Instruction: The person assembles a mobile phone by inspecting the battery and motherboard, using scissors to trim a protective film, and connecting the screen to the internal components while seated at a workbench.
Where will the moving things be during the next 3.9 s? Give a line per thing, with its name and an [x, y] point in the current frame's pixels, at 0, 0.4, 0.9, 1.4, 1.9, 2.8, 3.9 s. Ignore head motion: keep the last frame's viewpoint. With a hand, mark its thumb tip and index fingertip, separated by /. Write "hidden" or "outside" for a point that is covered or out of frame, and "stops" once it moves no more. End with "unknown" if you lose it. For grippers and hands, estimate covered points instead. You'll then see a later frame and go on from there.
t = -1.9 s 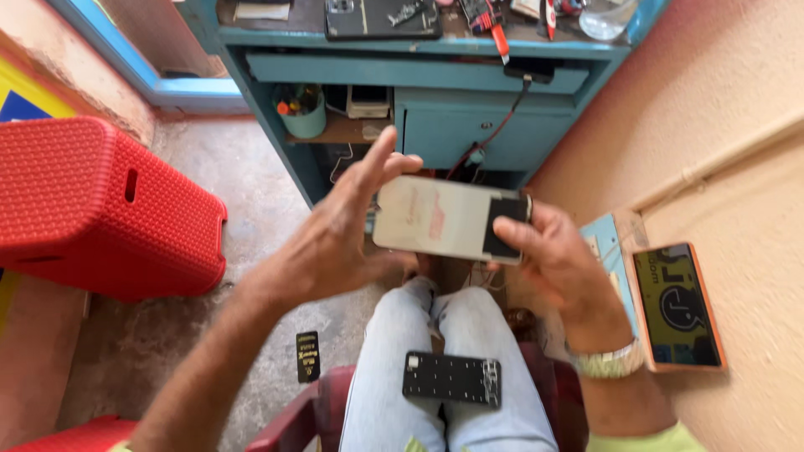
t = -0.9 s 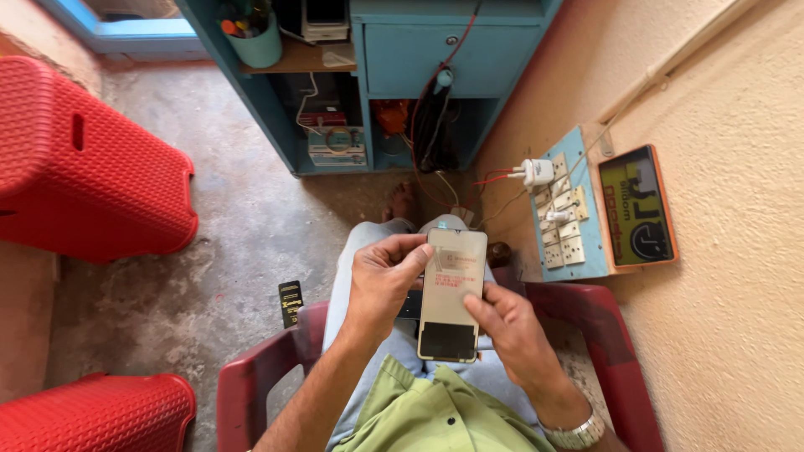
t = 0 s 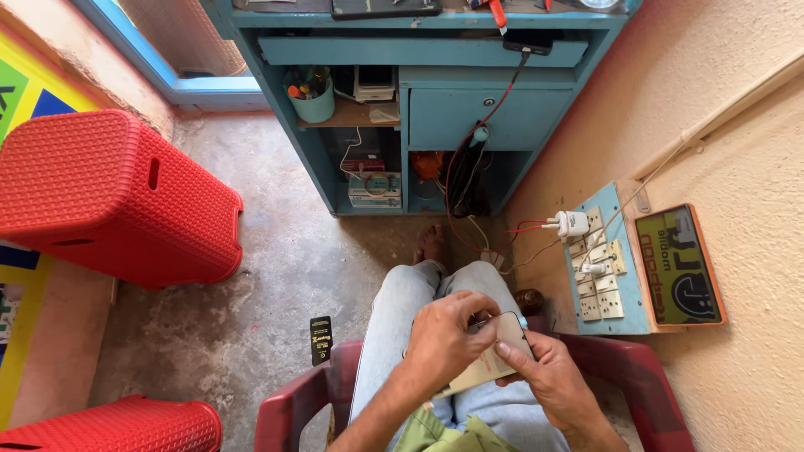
replacement phone screen: [477, 358] [483, 344] [477, 343] [472, 349] [471, 352] [457, 345] [424, 312]
clear protective film with red print and blue tab: [492, 352] [494, 343] [498, 340] [493, 351] [491, 354] [478, 352] [440, 329]
left hand: [494, 321]/[493, 313] [473, 330]/[470, 309] [408, 308]/[422, 293] [428, 332]/[429, 296] [427, 334]/[427, 293] [415, 323]/[411, 279] [455, 336]/[432, 283]
right hand: [505, 347]/[492, 341] [511, 346]/[502, 330] [520, 344]/[522, 304] [525, 340]/[521, 315] [530, 338]/[523, 326] [522, 342]/[517, 329] [482, 335]/[487, 328]

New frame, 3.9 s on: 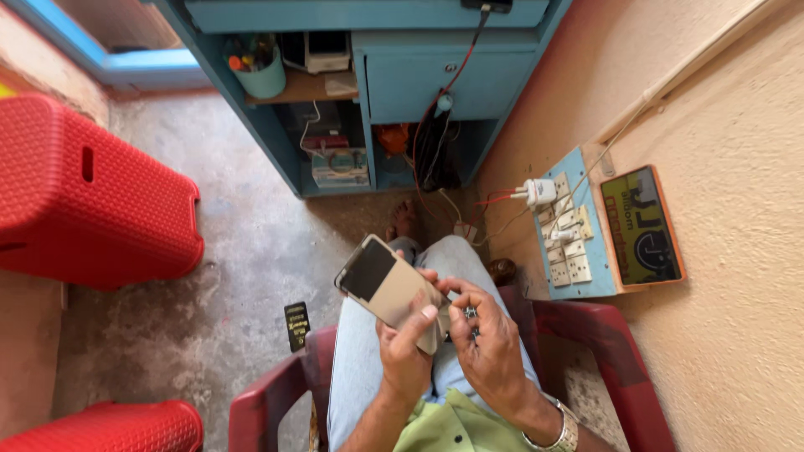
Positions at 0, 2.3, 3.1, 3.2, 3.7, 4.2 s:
replacement phone screen: [393, 293] [299, 258] [317, 286] [316, 288] [305, 287] [321, 293]
red-handled scissors: hidden [510, 204] [441, 343] stops
clear protective film with red print and blue tab: [411, 308] [323, 276] [346, 305] [345, 307] [335, 307] [348, 311]
left hand: [426, 314]/[400, 261] [302, 259]/[323, 216] [311, 286]/[337, 236] [308, 287]/[333, 237] [290, 290]/[320, 237] [313, 296]/[335, 243]
right hand: [453, 310]/[458, 303] [537, 248]/[508, 234] [450, 408]/[452, 339] [449, 408]/[451, 340] [448, 411]/[452, 349] [447, 404]/[450, 347]

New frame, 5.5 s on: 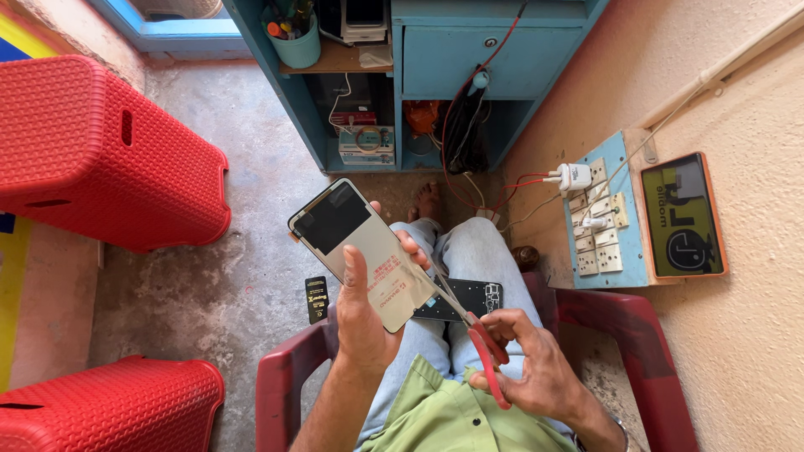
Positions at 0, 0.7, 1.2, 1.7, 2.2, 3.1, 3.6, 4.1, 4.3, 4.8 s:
replacement phone screen: [362, 255] [349, 254] [364, 240] [349, 230] [347, 219] [334, 235] [325, 236] [358, 239] [408, 246] [476, 259]
red-handled scissors: [470, 320] [496, 320] outside hidden hidden hidden hidden hidden hidden hidden
clear protective film with red print and blue tab: [388, 274] [374, 274] [385, 259] [366, 249] [370, 235] [458, 112] hidden hidden hidden hidden
left hand: [343, 251]/[378, 206] [326, 255]/[361, 205] [343, 234]/[384, 197] [319, 220]/[366, 195] [330, 219]/[375, 204] [289, 227]/[358, 201] [284, 221]/[346, 209] [358, 244]/[386, 226] [403, 261]/[431, 250] [446, 259]/[456, 244]
right hand: [471, 379]/[481, 320] [486, 359]/[496, 305] outside outside [402, 237]/[405, 229] [507, 89]/[497, 120] unknown

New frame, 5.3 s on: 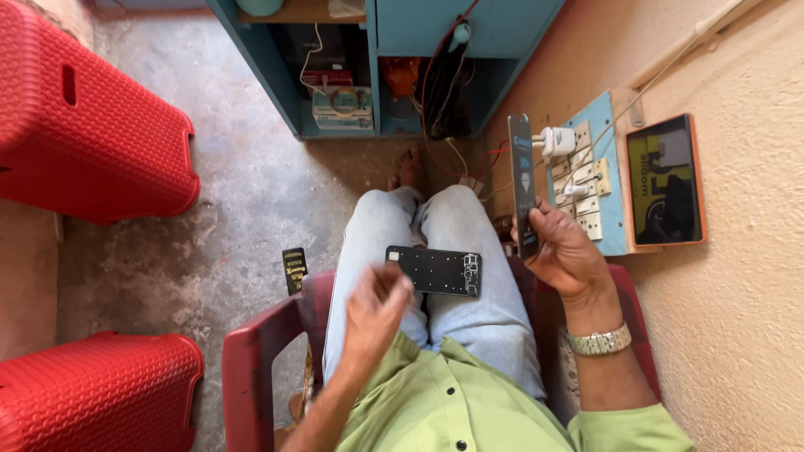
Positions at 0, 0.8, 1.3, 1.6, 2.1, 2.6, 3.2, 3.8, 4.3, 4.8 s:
replacement phone screen: [521, 186] [524, 215] [489, 239] [467, 238] [459, 238] [453, 238] [456, 237] [452, 239] [450, 242] [445, 249]
black phone chassis with battery: [433, 271] [431, 253] [428, 234] [419, 234] [413, 232] [416, 233] [418, 233] [415, 229] [416, 229] [436, 242]
left hand: [409, 280]/[399, 270] [424, 257]/[421, 240] [396, 224]/[442, 218] [393, 226]/[433, 212] [391, 225]/[425, 207] [400, 231]/[427, 202] [404, 235]/[423, 198] [403, 236]/[431, 206] [406, 242]/[431, 206] [405, 249]/[440, 214]
right hand: [535, 213]/[521, 205] [532, 237]/[521, 227] [489, 271]/[480, 257] [471, 271]/[466, 260] [464, 271]/[455, 258] [462, 270]/[455, 259] [463, 268]/[457, 258] [462, 272]/[454, 258] [462, 274]/[455, 260] [453, 281]/[482, 242]

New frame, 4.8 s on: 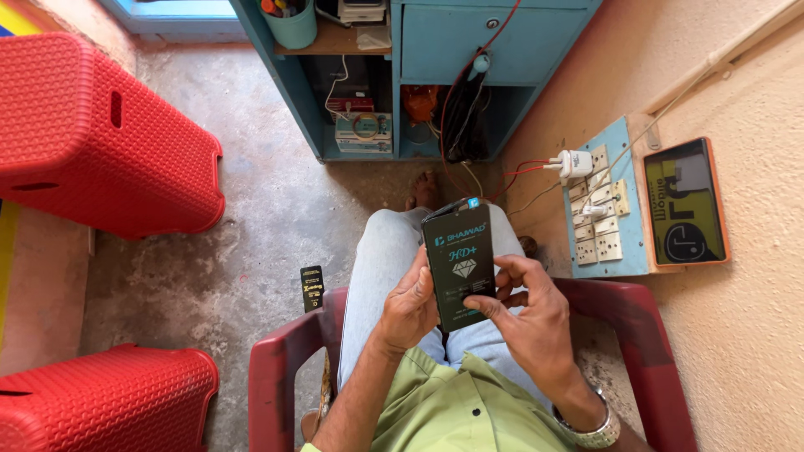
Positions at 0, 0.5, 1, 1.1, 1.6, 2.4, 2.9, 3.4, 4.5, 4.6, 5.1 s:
replacement phone screen: [460, 267] [453, 274] [450, 282] [449, 284] [450, 289] [450, 296] [459, 307] [461, 307] [457, 309] [456, 307] [420, 238]
black phone chassis with battery: [452, 261] [453, 274] [450, 282] [449, 284] [450, 287] [450, 295] [459, 305] [461, 304] [457, 307] [456, 307] [420, 238]
left hand: [422, 267]/[454, 234] [414, 277]/[463, 242] [422, 261]/[409, 217] [423, 257]/[413, 220] [426, 260]/[422, 230] [428, 266]/[428, 242] [440, 274]/[444, 252] [444, 276]/[445, 253] [434, 274]/[440, 254] [434, 273]/[439, 253] [370, 206]/[375, 194]
right hand: [468, 299]/[496, 261] [478, 300]/[493, 273] [478, 307]/[467, 297] [478, 310]/[466, 300] [480, 314]/[470, 304] [486, 305]/[475, 289] [494, 269]/[483, 256] [495, 269]/[486, 256] [483, 271]/[478, 256] [483, 269]/[478, 256] [481, 273]/[463, 257]

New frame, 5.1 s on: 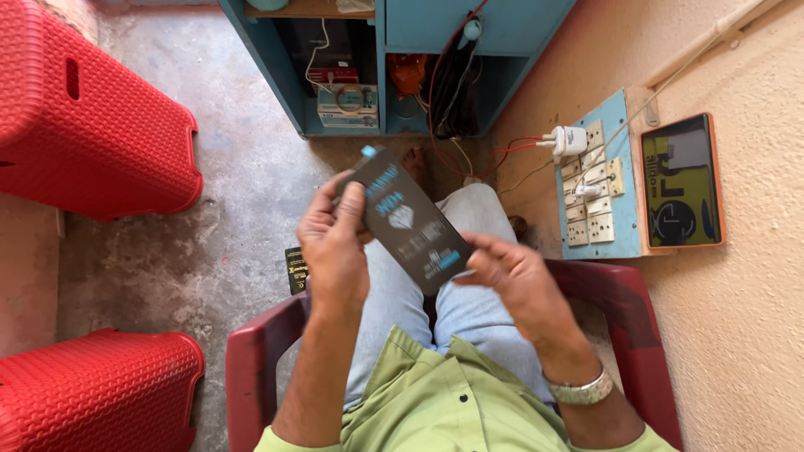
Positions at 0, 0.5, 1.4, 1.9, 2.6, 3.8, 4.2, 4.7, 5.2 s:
replacement phone screen: [407, 222] [400, 225] [413, 231] [412, 231] [419, 244] hidden hidden hidden hidden
black phone chassis with battery: [407, 222] [400, 225] [413, 231] [412, 231] [419, 244] [432, 255] [404, 234] [394, 229] [397, 233]
left hand: [353, 189]/[358, 176] [339, 205]/[337, 192] [366, 216]/[359, 201] [361, 220]/[358, 204] [367, 233]/[362, 212] [373, 272]/[361, 193] [409, 239]/[412, 226] [409, 247]/[411, 233] [414, 248]/[415, 238]
right hand: [471, 258]/[452, 241] [463, 264]/[450, 266] [476, 252]/[464, 247] [477, 253]/[466, 242] [484, 262]/[472, 252] [505, 277]/[505, 271] [474, 289]/[494, 251] [481, 263]/[465, 252] [472, 283]/[469, 261]

